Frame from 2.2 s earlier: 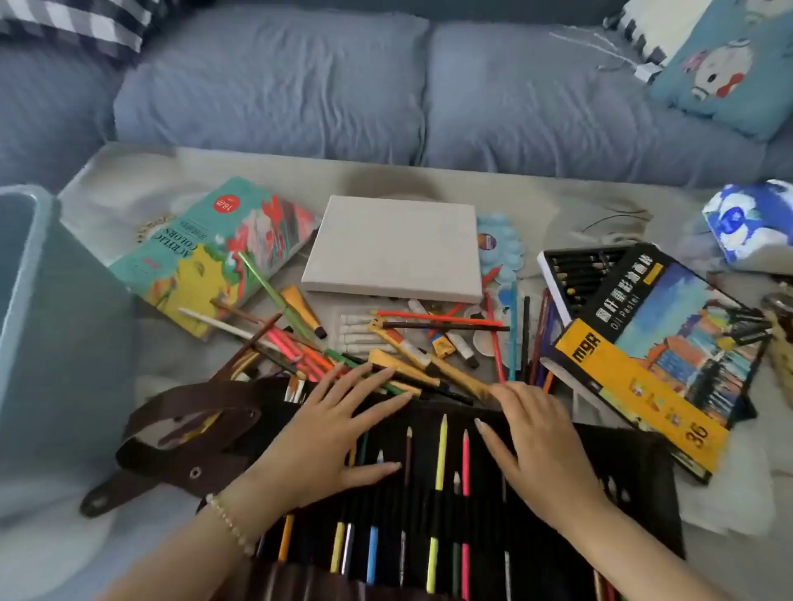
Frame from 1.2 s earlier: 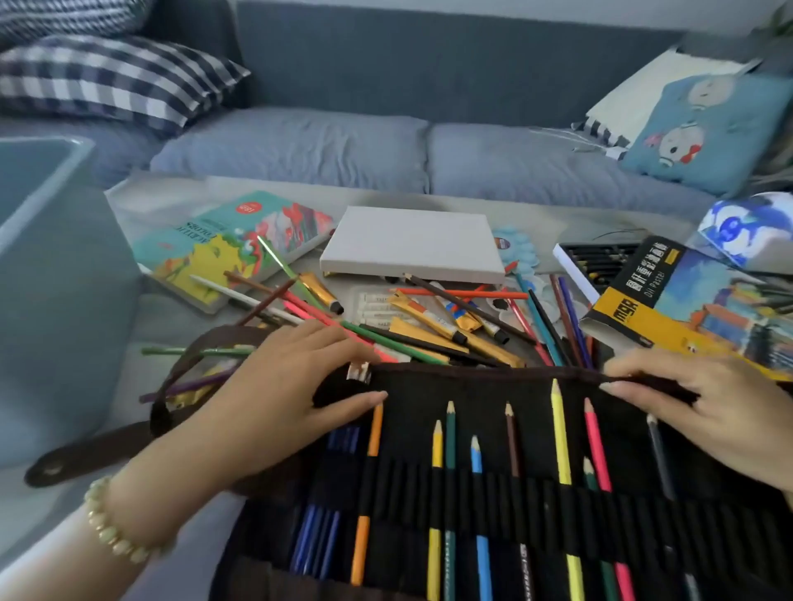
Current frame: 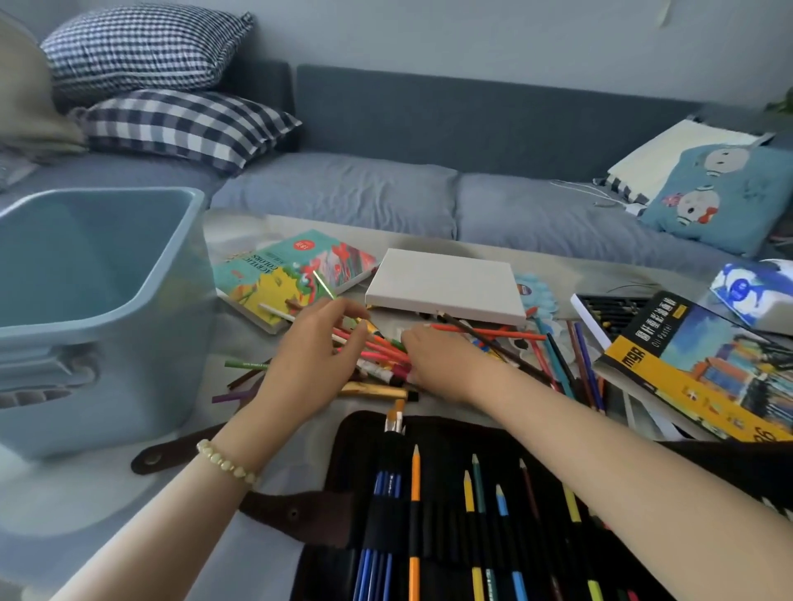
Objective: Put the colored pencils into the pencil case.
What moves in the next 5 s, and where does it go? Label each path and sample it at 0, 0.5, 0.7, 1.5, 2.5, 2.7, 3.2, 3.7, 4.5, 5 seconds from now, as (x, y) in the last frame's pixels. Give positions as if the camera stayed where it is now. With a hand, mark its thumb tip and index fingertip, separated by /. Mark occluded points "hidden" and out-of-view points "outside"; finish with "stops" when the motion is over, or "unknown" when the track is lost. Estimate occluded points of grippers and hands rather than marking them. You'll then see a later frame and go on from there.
coral colored pencil: (369, 351) (539, 229) (588, 266) (550, 341) (495, 404) (472, 421) (464, 425) (445, 425) (423, 500) (423, 500)
green colored pencil: (394, 343) (487, 379) (538, 398) (533, 396) hidden hidden hidden hidden (438, 324) (487, 354)
bright orange colored pencil: (384, 348) (523, 353) (542, 365) (525, 376) (393, 377) (391, 389) (393, 374) (398, 361) (397, 352) (389, 351)
black colored pencil: hidden (518, 372) (526, 358) (516, 350) (400, 367) (399, 379) (397, 363) (397, 352) (394, 347) (391, 340)
neon pink colored pencil: (365, 356) (527, 249) (565, 286) (525, 350) (390, 368) (388, 381) (387, 366) (378, 366) (374, 371) (375, 354)
left hand: (364, 321)/(369, 314) (463, 295)/(437, 260) (562, 319)/(537, 287) (558, 328)/(566, 351) (435, 390)/(416, 403) (425, 412)/(424, 409) (433, 407)/(434, 386) (436, 394)/(435, 358) (432, 328)/(437, 360) (428, 315)/(441, 334)
right hand: (406, 358)/(404, 348) (512, 288)/(498, 294) (534, 323)/(517, 299) (606, 322)/(593, 315) (536, 332)/(526, 329) (512, 348)/(500, 344) (492, 351)/(484, 348) (433, 361)/(440, 364) (463, 326)/(451, 332) (537, 301)/(524, 299)

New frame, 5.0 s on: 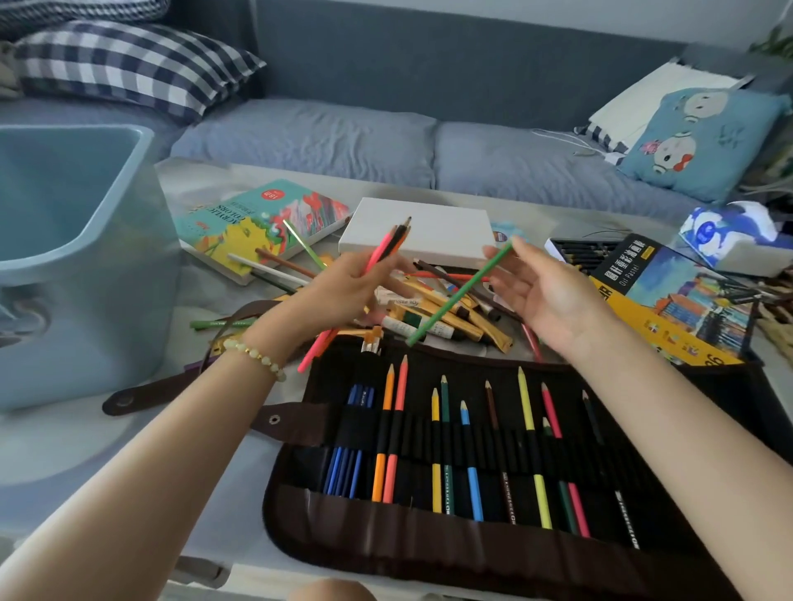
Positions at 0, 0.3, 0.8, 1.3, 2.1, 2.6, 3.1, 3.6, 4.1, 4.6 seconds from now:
green colored pencil: (460, 294) (449, 350) (433, 358) (411, 405) (402, 429) stops
bright orange colored pencil: (362, 295) (374, 320) (380, 308) (372, 313) (379, 310) (482, 295) (448, 353) (434, 360) (415, 386) (413, 420)
black colored pencil: (364, 285) (377, 318) (377, 304) (372, 309) (382, 292) (378, 291) (383, 324) (381, 308) stops
neon pink colored pencil: (348, 299) (368, 318) (368, 304) (360, 313) (360, 312) (372, 292) (377, 322) (366, 315) stops
left hand: (400, 256)/(414, 276) (417, 331)/(412, 339) (420, 335)/(418, 319) (413, 339)/(405, 309) (422, 267)/(435, 306) (413, 282)/(421, 305) (416, 344)/(421, 341) (427, 335)/(421, 314) (417, 336)/(412, 316) (419, 335)/(410, 310)
right hand: (509, 239)/(496, 237) (483, 284)/(472, 280) (449, 294)/(445, 295) (411, 324)/(416, 327) (449, 264)/(433, 270) (529, 244)/(516, 244) (486, 289)/(472, 288) (433, 299)/(436, 308) (415, 306)/(417, 315) (419, 331)/(422, 343)

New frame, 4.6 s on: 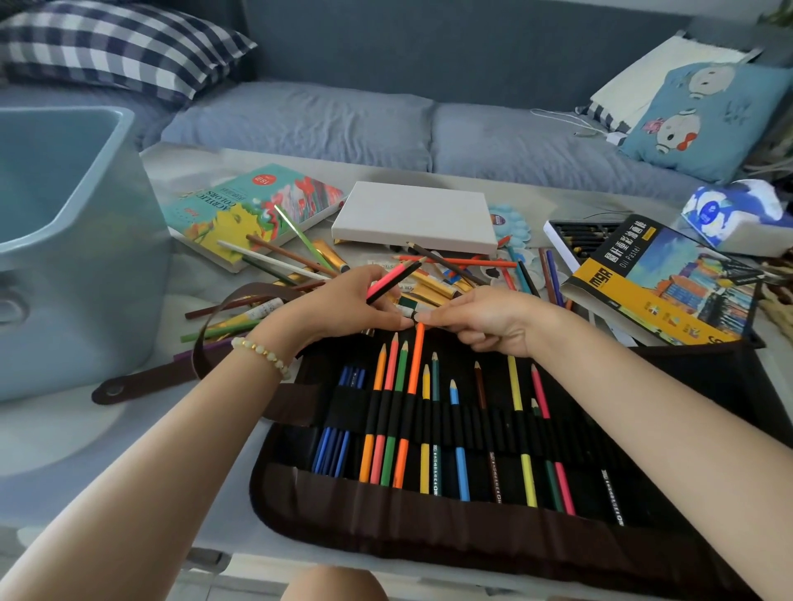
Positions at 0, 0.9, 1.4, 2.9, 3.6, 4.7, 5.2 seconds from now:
black colored pencil: (370, 299) (383, 293) (454, 331) (414, 418) stops
neon pink colored pencil: (356, 301) (352, 310) (363, 301) (353, 317) (498, 268) (451, 341) (446, 405)
left hand: (414, 321)/(405, 296) (414, 255)/(423, 294) (418, 302)/(410, 319) (415, 321)/(408, 302) (438, 320)/(425, 321) (448, 310)/(442, 332) (441, 311)/(435, 332)
right hand: (414, 317)/(418, 329) (434, 252)/(420, 268) (487, 267)/(477, 260) (410, 339)/(422, 349) (563, 213)/(549, 215) (442, 274)/(442, 281) (441, 308)/(449, 314)

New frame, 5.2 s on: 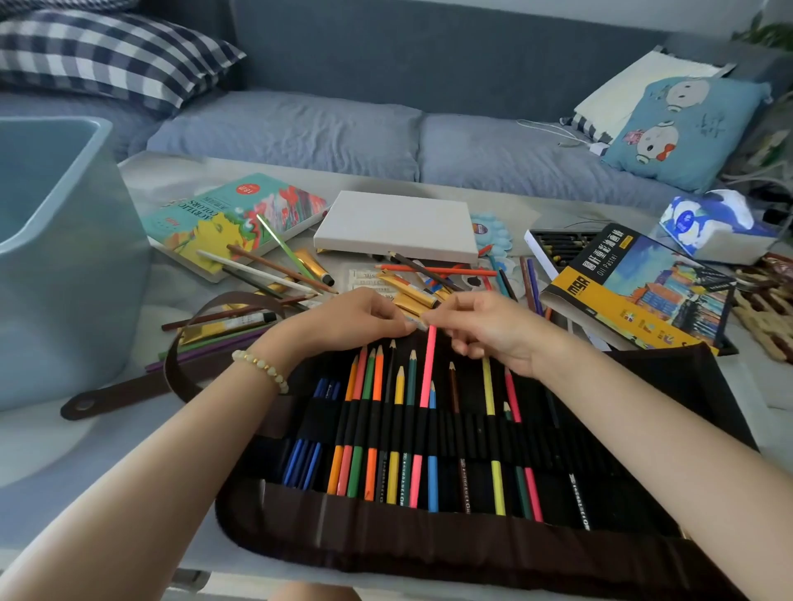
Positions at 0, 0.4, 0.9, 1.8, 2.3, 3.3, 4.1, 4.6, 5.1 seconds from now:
dark brown colored pencil: (429, 274) (429, 274) (455, 264) (587, 234) (463, 260) (462, 311) (469, 343) (443, 368) (441, 414)
red colored pencil: hidden hidden hidden (459, 253) (422, 212) (404, 270) (386, 303) (390, 290) (387, 292)
red-orange colored pencil: (437, 270) (437, 270) (430, 278) (553, 227) (436, 252) (397, 271) (371, 303) (377, 293) (371, 295)
left hand: (419, 321)/(413, 342) (416, 275)/(417, 274) (393, 230)/(385, 222) (463, 255)/(463, 273) (444, 216)/(451, 245) (429, 274)/(414, 298) (419, 331)/(415, 322) (420, 323)/(414, 304) (419, 322)/(400, 311)
right hand: (418, 318)/(426, 323) (465, 272)/(466, 275) (451, 284)/(453, 271) (541, 248)/(533, 255) (433, 273)/(429, 290) (500, 252)/(489, 246) (495, 282)/(480, 280) (429, 303)/(431, 307) (429, 318)/(435, 325)

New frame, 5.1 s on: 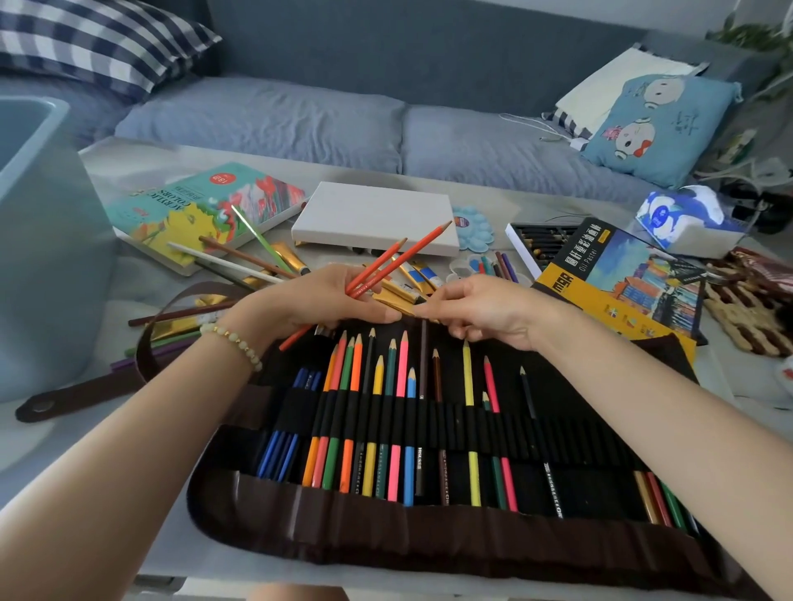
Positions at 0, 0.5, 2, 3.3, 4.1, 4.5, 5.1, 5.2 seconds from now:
red colored pencil: (367, 285) (368, 285) (435, 349) (433, 420) stops
red-orange colored pencil: (349, 289) (349, 288) (371, 302) (527, 277) (466, 331) (452, 378) (453, 420) (453, 420)
left hand: (399, 316)/(380, 305) (403, 279)/(404, 285) (416, 315)/(391, 291) (447, 347)/(433, 327) (440, 323)/(455, 334) (433, 321)/(444, 328) stops
right hand: (410, 312)/(416, 318) (422, 309)/(417, 317) (420, 287)/(427, 284) (563, 217)/(551, 218) (473, 258)/(469, 261) (432, 291)/(438, 294) (463, 303)/(465, 311) (468, 306)/(471, 330)

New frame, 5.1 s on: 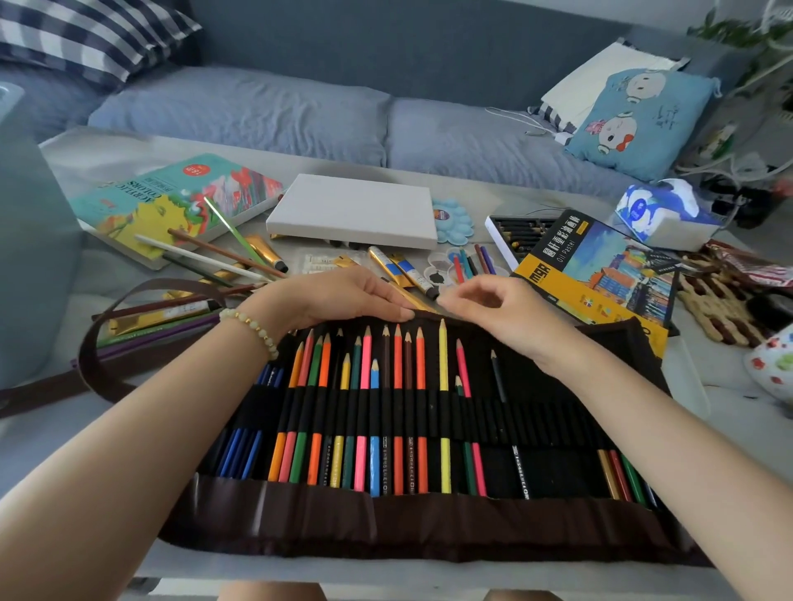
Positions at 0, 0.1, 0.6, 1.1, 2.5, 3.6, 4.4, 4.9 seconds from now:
reddish-brown colored pencil: (494, 296) (494, 296) (494, 296) (494, 296) (390, 260) (416, 253) (461, 331) (450, 322)
bunch of red, teal and gray pencils: (462, 266) (462, 266) (462, 266) (483, 291) (385, 255) (374, 228) (387, 289) (389, 290)
left hand: (407, 315)/(414, 321) (408, 315)/(413, 323) (413, 308)/(415, 320) (497, 276)/(454, 263) (429, 252)/(443, 274) (439, 235)/(435, 238) (414, 318)/(398, 325) (413, 326)/(406, 329)
right hand: (435, 296)/(438, 304) (440, 299)/(445, 323) (435, 295)/(437, 312) (507, 250)/(510, 266) (427, 190)/(416, 204) (463, 212)/(448, 218) (499, 265)/(494, 263) (462, 262)/(457, 260)

